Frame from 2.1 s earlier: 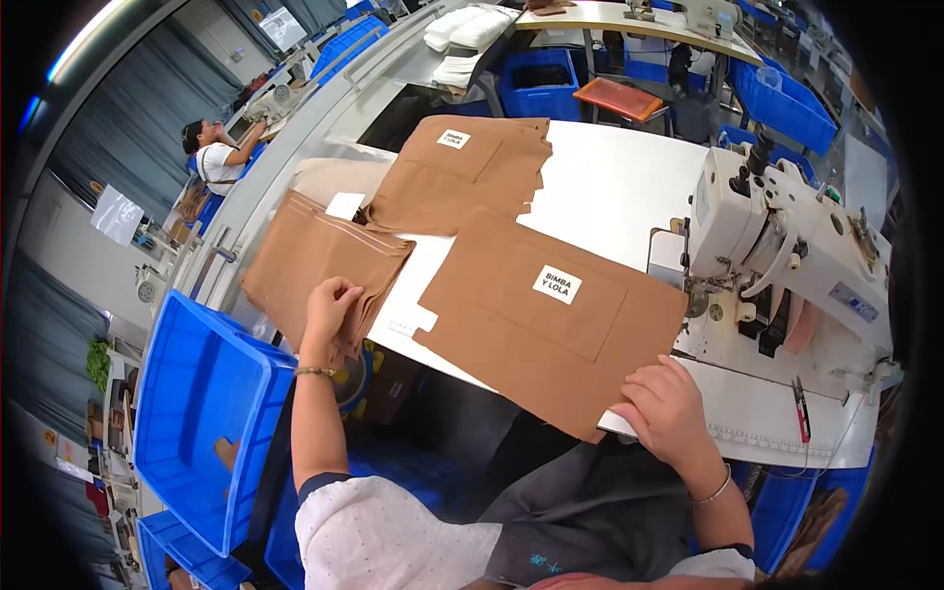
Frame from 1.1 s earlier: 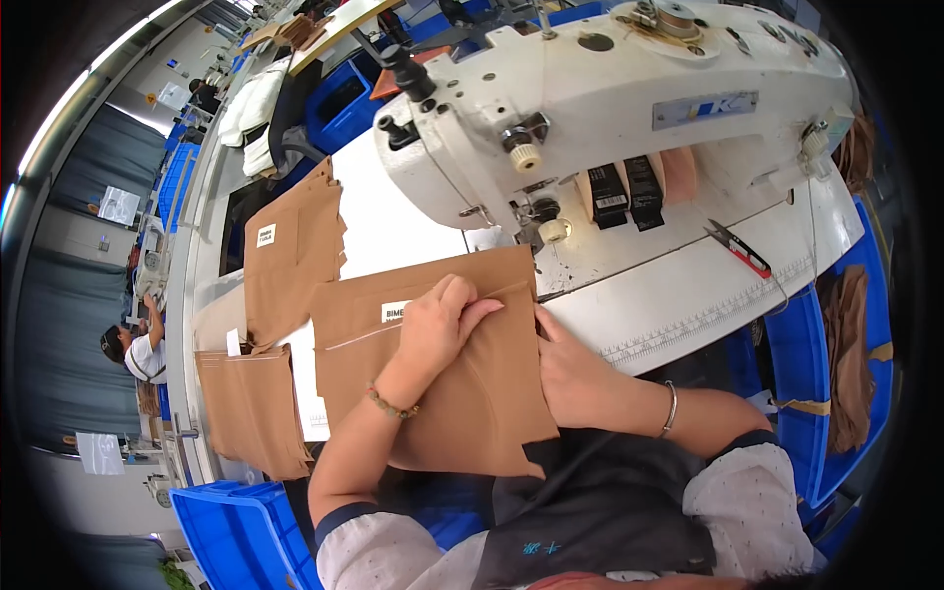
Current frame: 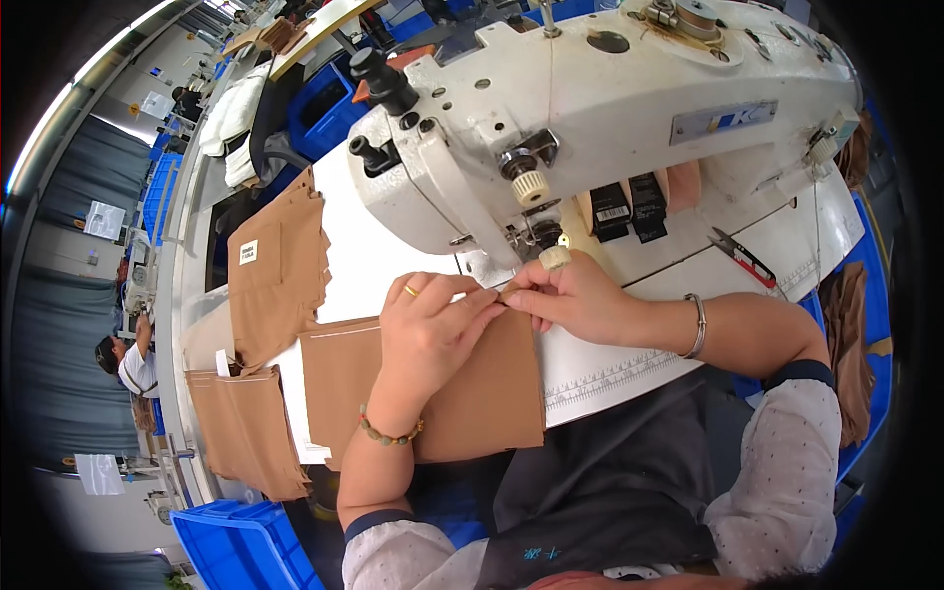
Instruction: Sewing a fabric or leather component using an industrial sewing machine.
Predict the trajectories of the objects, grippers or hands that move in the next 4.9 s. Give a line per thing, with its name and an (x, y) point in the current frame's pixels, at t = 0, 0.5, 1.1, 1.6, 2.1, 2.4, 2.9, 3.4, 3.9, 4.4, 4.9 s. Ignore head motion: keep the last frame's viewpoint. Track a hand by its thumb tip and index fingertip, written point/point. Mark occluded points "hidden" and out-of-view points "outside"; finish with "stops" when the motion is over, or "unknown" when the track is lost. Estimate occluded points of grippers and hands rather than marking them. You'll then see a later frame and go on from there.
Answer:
brown fabric panel with pocket and logo patch: (537, 376) (537, 378) (415, 325) (381, 325) (378, 320) (381, 319) (372, 321) (374, 321) (459, 360) (546, 395) (547, 387)
plain brown fabric panel with white stitched hem: (428, 386) (433, 387) (430, 391) (429, 394) (428, 386) (431, 394) (430, 393) (428, 392) (353, 412) (438, 379) (436, 377)
left hand: (490, 305)/(477, 291) (486, 300)/(488, 304) (493, 307)/(499, 313) (506, 325)/(502, 315) (483, 301)/(485, 300) (497, 321)/(495, 316) (501, 312)/(493, 313) (501, 308)/(493, 310) (286, 327)/(287, 326) (500, 278)/(499, 277) (504, 274)/(497, 270)
right hand: (509, 299)/(506, 312) (509, 312)/(513, 314) (518, 321)/(521, 314) (521, 317)/(527, 309) (517, 313)/(525, 307) (518, 315)/(524, 314) (518, 321)/(518, 314) (517, 321)/(523, 315) (399, 439)/(427, 422) (552, 326)/(557, 314) (545, 308)/(545, 303)

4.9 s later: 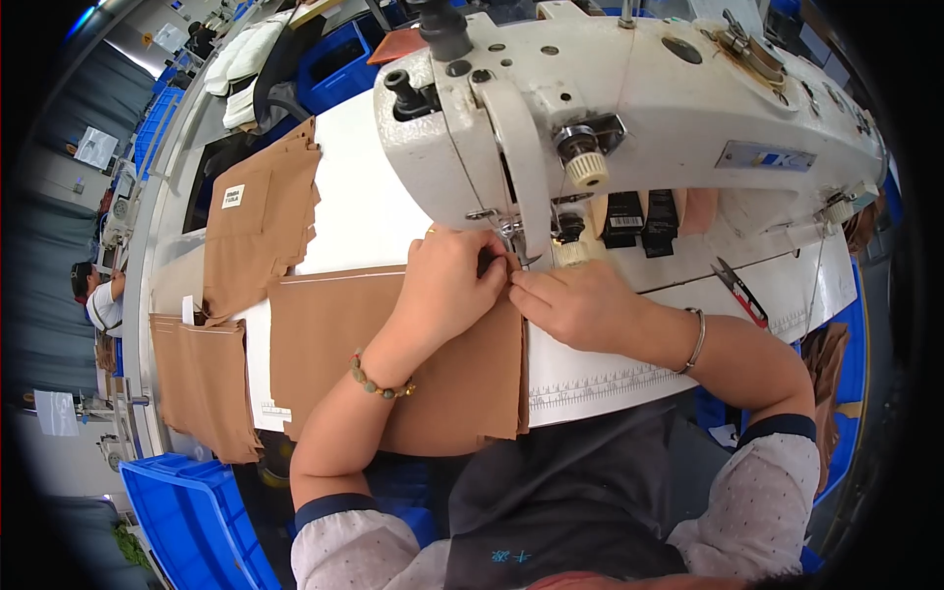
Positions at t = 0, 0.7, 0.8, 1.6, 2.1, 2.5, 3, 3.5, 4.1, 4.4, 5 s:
plain brown fabric panel with white stitched hem: (410, 358) (418, 352) (418, 352) (418, 351) (419, 352) (414, 347) (411, 348) (415, 336) (418, 340) (412, 337) (410, 319)
left hand: (497, 262)/(490, 257) (498, 246)/(487, 232) (499, 246)/(488, 231) (507, 235)/(500, 207) (487, 266)/(458, 249) (500, 306)/(500, 269) (504, 312)/(512, 280) (501, 396)/(502, 377) (506, 405)/(512, 388) (521, 368)/(530, 329) (508, 331)/(521, 293)
right hand: (535, 305)/(537, 300) (538, 298)/(541, 294) (538, 296)/(544, 293) (542, 286)/(552, 285) (540, 364)/(540, 343) (540, 364)/(545, 349) (544, 350)/(534, 333) (554, 377)/(538, 360) (554, 403)/(542, 390) (551, 404)/(561, 394) (631, 235)/(632, 223)

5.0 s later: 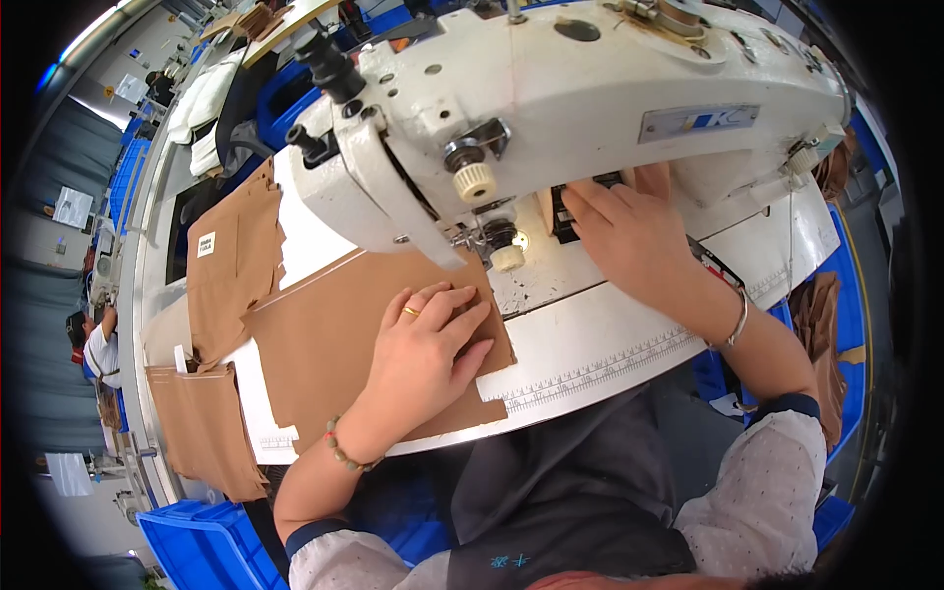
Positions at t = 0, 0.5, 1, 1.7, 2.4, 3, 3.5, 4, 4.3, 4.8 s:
plain brown fabric panel with white stitched hem: (376, 342) (365, 345) (365, 345) (365, 345) (365, 345) (365, 345) (375, 330) (370, 347) (329, 326) (319, 322)
black care label with barcode: (568, 211) (500, 333) (485, 337) (496, 342) (466, 298) (469, 301) (454, 387) (532, 451) (467, 319) (458, 294)
black care label with text: (608, 181) (608, 181) (613, 208) (515, 320) (473, 295) (474, 299) (462, 387) (470, 336) (473, 316) (464, 290)
left hand: (478, 340)/(484, 301) (502, 320)/(516, 316) (485, 310)/(492, 299) (498, 326)/(517, 321) (454, 314)/(446, 301) (457, 316)/(451, 305) (448, 384)/(441, 378) (557, 463)/(550, 458) (462, 303)/(456, 301) (460, 275)/(455, 255)
right hand: (586, 226)/(585, 214) (526, 380)/(532, 370) (626, 225)/(617, 210) (528, 378)/(523, 364) (511, 303)/(505, 283) (505, 302)/(505, 290) (521, 363)/(504, 353) (479, 346)/(475, 339) (484, 294)/(484, 280) (511, 275)/(533, 274)

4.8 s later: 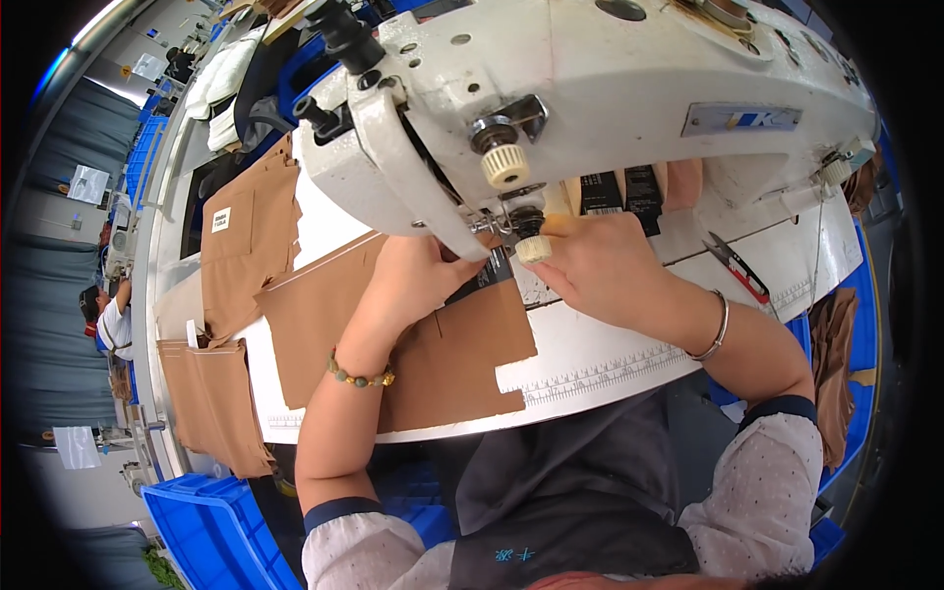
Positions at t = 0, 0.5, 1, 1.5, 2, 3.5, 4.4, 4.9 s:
brown fabric panel with pocket and logo patch: (450, 361) (450, 361) (446, 361) (447, 358) (447, 359) (355, 366) (343, 359) (338, 350)
plain brown fabric panel with white stitched hem: (332, 302) (326, 295) (322, 296) (407, 274) (311, 289) (369, 289) (356, 279) (366, 270)
left hand: (480, 260)/(476, 239) (481, 258)/(468, 264) (475, 266)/(454, 231) (366, 282)/(381, 260) (395, 281)/(409, 240) (462, 324)/(489, 285) (476, 309)/(497, 264) (466, 316)/(479, 293)
right hand: (533, 263)/(555, 263) (543, 275)/(533, 270) (536, 287)/(523, 281) (528, 288)/(505, 277) (520, 291)/(498, 277) (530, 291)/(502, 271) (536, 271)/(528, 262) (533, 265)/(495, 246)

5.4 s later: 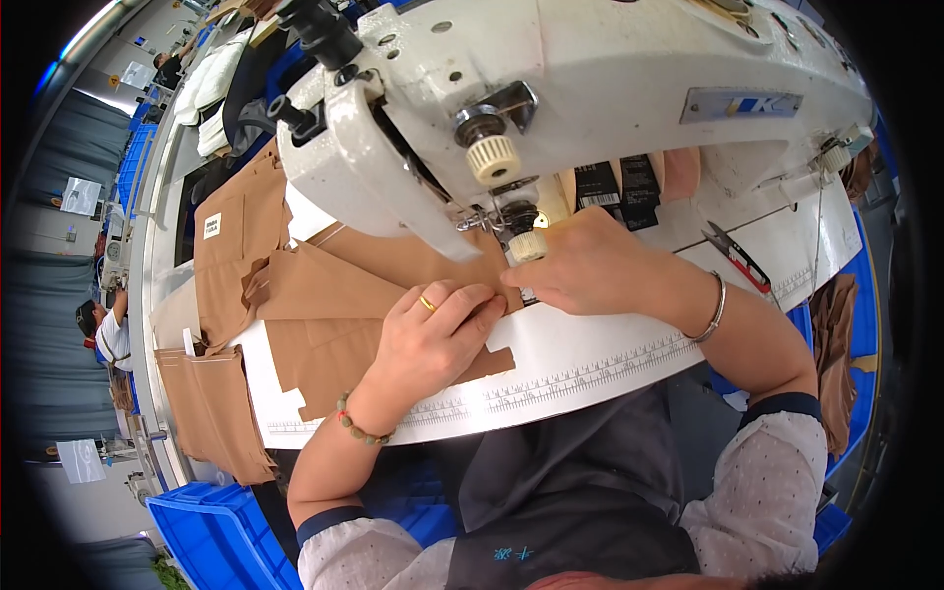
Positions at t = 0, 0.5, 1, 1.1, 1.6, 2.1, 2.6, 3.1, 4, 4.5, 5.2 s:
brown fabric panel with pocket and logo patch: (336, 354) (326, 350) (308, 327) (306, 324) (307, 321) (305, 321) (442, 395) hidden hidden hidden hidden
plain brown fabric panel with white stitched hem: (361, 276) (359, 273) (329, 250) (327, 247) (325, 245) (324, 245) (371, 303) (419, 373) (422, 364) stops
left hand: (481, 317)/(499, 301) (476, 334)/(499, 311) (460, 274)/(481, 255) (447, 260)/(476, 239) (445, 254)/(472, 233) (449, 254)/(461, 233) (363, 337)/(349, 319) (453, 331)/(452, 312) (465, 276)/(459, 255) (464, 271)/(461, 254) (472, 264)/(452, 269)
right hand: (536, 285)/(509, 278) (551, 313)/(521, 312) (528, 269)/(525, 265) (531, 267)/(530, 264) (547, 248)/(543, 237) (567, 245)/(560, 230) (489, 350)/(471, 309) (512, 341)/(514, 332) (522, 340)/(514, 324) (510, 329)/(495, 310) (518, 331)/(502, 310)

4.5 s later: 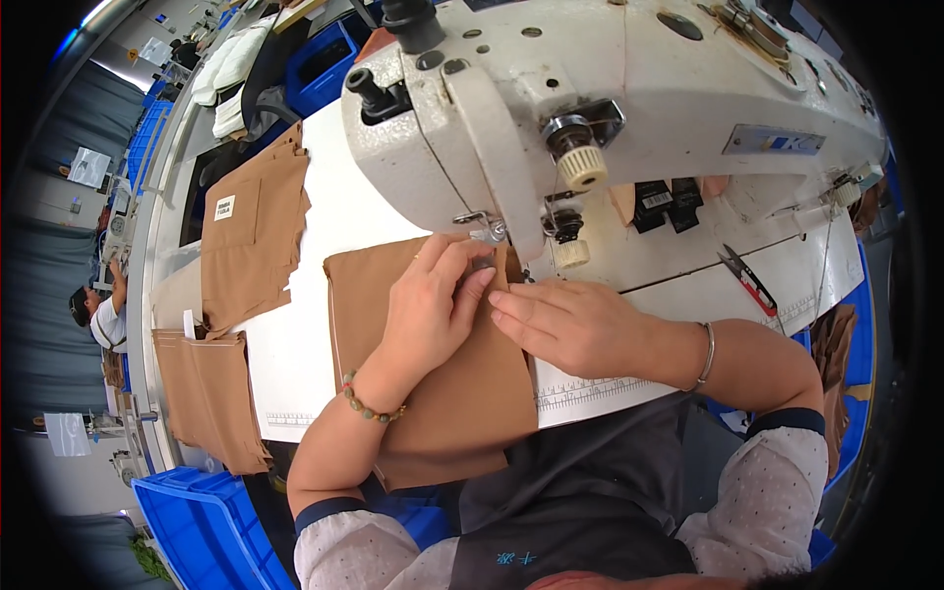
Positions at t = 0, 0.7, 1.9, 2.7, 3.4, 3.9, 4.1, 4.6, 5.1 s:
plain brown fabric panel with white stitched hem: (435, 366) (440, 364) (443, 365) (439, 349) (458, 369) (459, 371) (459, 370) (458, 379) (450, 379)
left hand: (485, 274)/(484, 257) (492, 267)/(471, 271) (493, 285)/(508, 248) (533, 447)/(530, 413) (525, 481)/(540, 471) (528, 488)/(539, 475) (524, 487)/(538, 479) (346, 448)/(351, 450) (369, 447)/(370, 449)
right hand: (528, 335)/(514, 315) (534, 338)/(520, 315) (540, 317)/(534, 303) (551, 455)/(563, 448) (557, 482)/(553, 485) (561, 487)/(554, 495) (576, 489)/(580, 475) (565, 496)/(573, 485) (567, 498)/(582, 485)

